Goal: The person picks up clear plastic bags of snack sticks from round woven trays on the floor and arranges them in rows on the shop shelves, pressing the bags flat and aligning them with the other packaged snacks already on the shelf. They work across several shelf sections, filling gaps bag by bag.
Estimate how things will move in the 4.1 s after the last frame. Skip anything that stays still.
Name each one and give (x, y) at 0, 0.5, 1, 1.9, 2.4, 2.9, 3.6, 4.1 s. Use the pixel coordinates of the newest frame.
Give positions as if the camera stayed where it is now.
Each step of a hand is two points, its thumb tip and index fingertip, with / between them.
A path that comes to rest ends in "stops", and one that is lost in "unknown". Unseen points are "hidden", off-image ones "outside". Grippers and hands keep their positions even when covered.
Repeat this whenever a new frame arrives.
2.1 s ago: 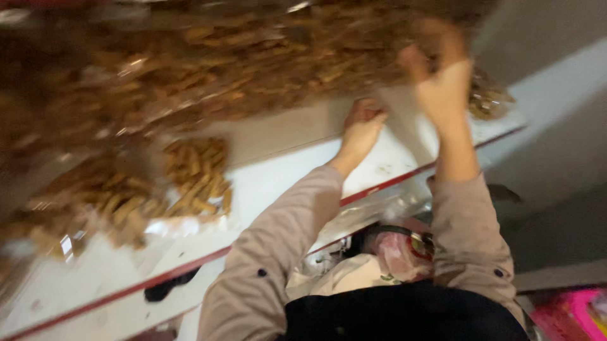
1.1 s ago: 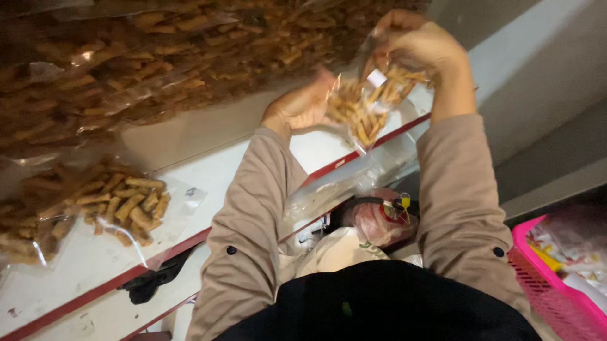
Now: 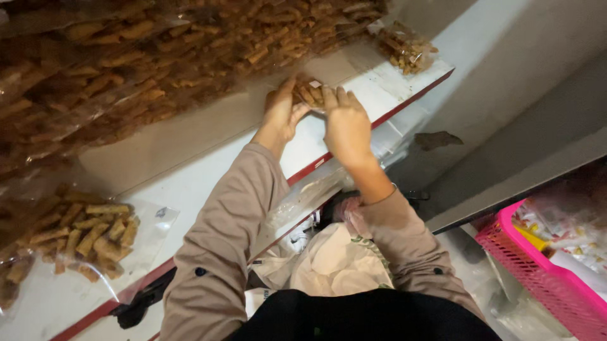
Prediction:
clear bag of snack sticks: (311, 93) (419, 10) (410, 35) (402, 42) (402, 42) (402, 42) (402, 42) hidden
clear bag of snack sticks: (100, 237) (100, 237) (100, 237) (100, 237) (85, 216) (321, 81) (313, 90) (402, 11)
left hand: (296, 70)/(309, 79) (308, 75)/(314, 87) (311, 79)/(305, 85) (317, 75)/(302, 78) (275, 59)/(269, 61) (264, 48)/(298, 49) (321, 79)/(324, 77) (292, 67)/(306, 74)
right hand: (336, 119)/(333, 84) (426, 17)/outside (424, 47)/(411, 24) (336, 44)/(344, 10) (126, 240)/(69, 178) (359, 62)/(329, 67) (324, 101)/(344, 64) (412, 35)/(414, 19)

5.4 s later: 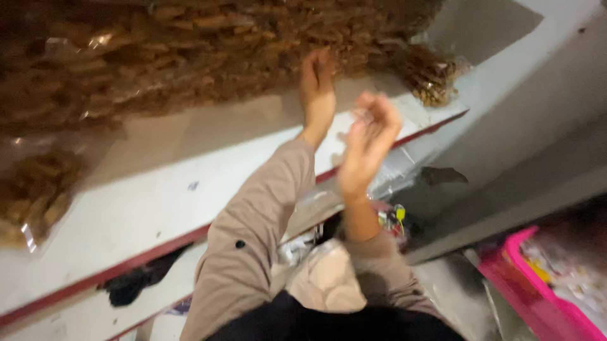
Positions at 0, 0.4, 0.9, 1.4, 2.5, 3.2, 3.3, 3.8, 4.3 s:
clear bag of snack sticks: (38, 194) (38, 194) (41, 193) (343, 111) (429, 88) (429, 88) (429, 88) (429, 88) hidden
clear bag of snack sticks: outside outside outside outside (195, 163) (296, 150) (309, 169) (302, 165) (418, 82)
left hand: (327, 62)/(327, 56) (235, 249)/(220, 240) (39, 286)/outside outside (117, 147)/(122, 134) (249, 158)/(288, 157) (269, 165)/(284, 154) (283, 141)/(288, 137) (267, 157)/(244, 136)
right hand: (360, 123)/(377, 103) (249, 172)/(256, 148) (44, 242)/(35, 181) (354, 116)/(359, 116) (371, 86)/(394, 66) (310, 127)/(302, 119) (309, 126)/(301, 116) (321, 190)/(313, 162) (418, 88)/(414, 68)

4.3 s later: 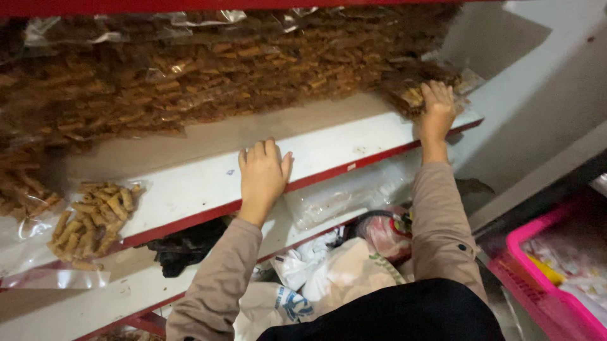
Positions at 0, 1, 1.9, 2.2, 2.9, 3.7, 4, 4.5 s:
clear bag of snack sticks: (422, 93) (415, 103) (415, 103) (415, 103) hidden hidden hidden hidden
clear bag of snack sticks: (92, 223) (93, 213) (237, 174) (302, 140) (423, 90) hidden hidden hidden
clear bag of snack sticks: (21, 194) (21, 194) (21, 194) (21, 194) (21, 194) (6, 197) outside (198, 205)
left hand: (291, 157)/(272, 140) (151, 249)/(132, 202) (246, 181)/(250, 179) (294, 142)/(297, 148) (283, 133)/(277, 116) outside (22, 219)/(90, 207) (221, 203)/(217, 182)
right hand: (427, 99)/(422, 82) (271, 205)/(252, 181) (278, 195)/(295, 153) (342, 162)/(330, 140) (415, 105)/(414, 86) (19, 159)/(34, 156) outside (251, 211)/(260, 181)

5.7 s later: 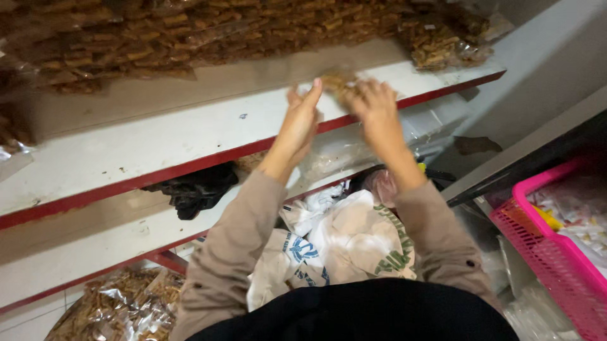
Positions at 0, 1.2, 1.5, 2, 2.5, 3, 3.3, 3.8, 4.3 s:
clear bag of snack sticks: (340, 87) (376, 67) (376, 67) hidden hidden hidden hidden hidden hidden
clear bag of snack sticks: hidden outside (115, 124) (372, 49) (399, 48) (404, 55) stops
clear bag of snack sticks: hidden outside outside outside (1, 127) (150, 119) (225, 111) (305, 96) (444, 17)
left hand: (311, 84)/(310, 79) outside (77, 120)/(92, 112) (98, 121)/(27, 94) (68, 148)/outside (139, 121)/(139, 111) (224, 97)/(208, 87) (313, 93)/(324, 91) (306, 45)/(293, 30)
right hand: (363, 113)/(348, 93) (261, 118)/(239, 92) (197, 168)/(182, 140) (362, 61)/(358, 43) (393, 74)/(397, 32) (243, 136)/(244, 71) (270, 117)/(262, 81) (327, 123)/(321, 109) (457, 29)/(455, 6)

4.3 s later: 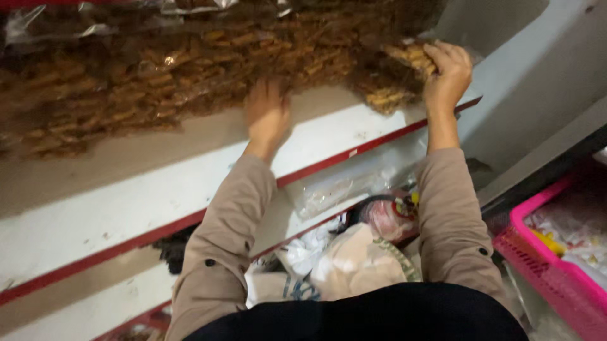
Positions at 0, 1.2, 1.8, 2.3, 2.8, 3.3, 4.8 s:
clear bag of snack sticks: outside outside (45, 234) (263, 223) (391, 111) (391, 76) hidden
left hand: (290, 90)/(276, 77) (241, 119)/(226, 101) (98, 275)/(73, 206) (242, 211)/(245, 196) (245, 146)/(224, 131) (242, 150)/(219, 138) outside
right hand: (431, 66)/(426, 46) (347, 219)/(352, 202) (284, 251)/(280, 239) (283, 229)/(277, 206) (388, 136)/(395, 113) (397, 97)/(377, 62) (168, 327)/(162, 307)

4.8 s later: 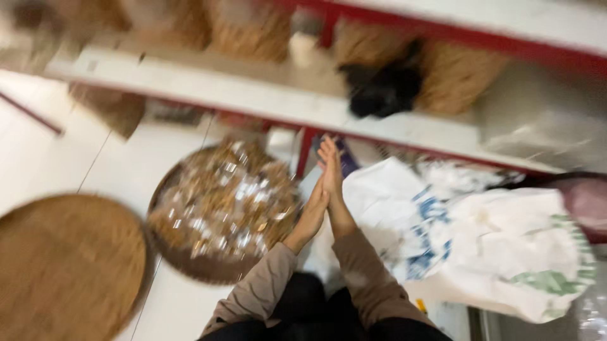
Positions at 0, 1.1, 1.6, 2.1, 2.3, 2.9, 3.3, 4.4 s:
bunch of clear snack bags: (237, 213) (221, 215) (223, 212) (221, 210) (214, 215) (231, 88) outside outside
left hand: (327, 187)/(325, 170) (219, 223)/(193, 235) (217, 226)/(218, 233) (217, 222)/(221, 220) (216, 234)/(221, 227) (249, 138)/(251, 108) outside outside
right hand: (333, 145)/(328, 133) (240, 238)/(215, 214) (234, 210)/(210, 205) (227, 210)/(205, 206) (224, 216)/(205, 213) (276, 108)/(248, 90) outside outside

